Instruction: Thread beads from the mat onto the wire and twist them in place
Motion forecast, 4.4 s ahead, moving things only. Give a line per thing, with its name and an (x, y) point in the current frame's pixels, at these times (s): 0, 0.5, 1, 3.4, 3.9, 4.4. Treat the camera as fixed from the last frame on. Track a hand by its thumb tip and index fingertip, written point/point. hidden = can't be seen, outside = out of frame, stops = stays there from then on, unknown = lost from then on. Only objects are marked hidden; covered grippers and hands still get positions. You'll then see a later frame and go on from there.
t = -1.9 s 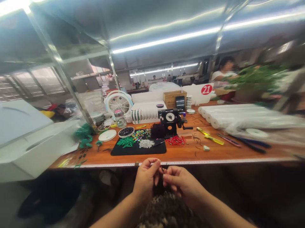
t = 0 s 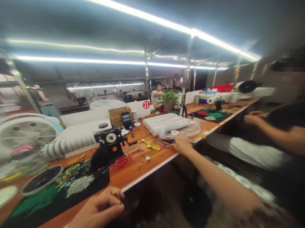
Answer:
thin dark wire piece: (122, 203) (116, 202) (100, 218) hidden hidden (121, 190)
blue-handled pliers: (171, 141) (175, 144) outside outside (172, 148) (173, 146)
left hand: (123, 206)/(117, 216) (122, 205)/(117, 214) (109, 216)/(107, 226) outside unknown
right hand: (168, 144)/(172, 143) (177, 146)/(179, 149) outside outside (171, 151)/(174, 155) (164, 142)/(166, 140)

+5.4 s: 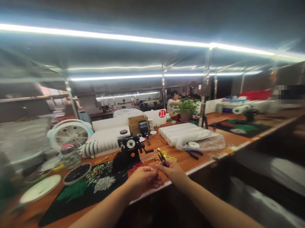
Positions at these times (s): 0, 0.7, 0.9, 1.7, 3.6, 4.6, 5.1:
thin dark wire piece: (157, 170) (159, 161) (160, 159) (157, 162) hidden hidden hidden
pink thread snips: (163, 160) (162, 162) (164, 162) hidden (180, 147) stops
yellow lighter: (171, 158) (171, 158) (171, 158) (169, 156) (191, 198) (192, 199) (192, 201)
left hand: (159, 171)/(157, 175) (159, 162)/(157, 164) (162, 161)/(160, 163) (158, 162)/(155, 166) (190, 191)/(190, 194) (188, 203)/(191, 201) (189, 202)/(191, 202)
right hand: (156, 165)/(159, 171) (162, 161)/(160, 169) (164, 160)/(163, 167) (167, 158)/(169, 156) (191, 188)/(185, 197) (194, 189)/(190, 202) (194, 191)/(191, 205)

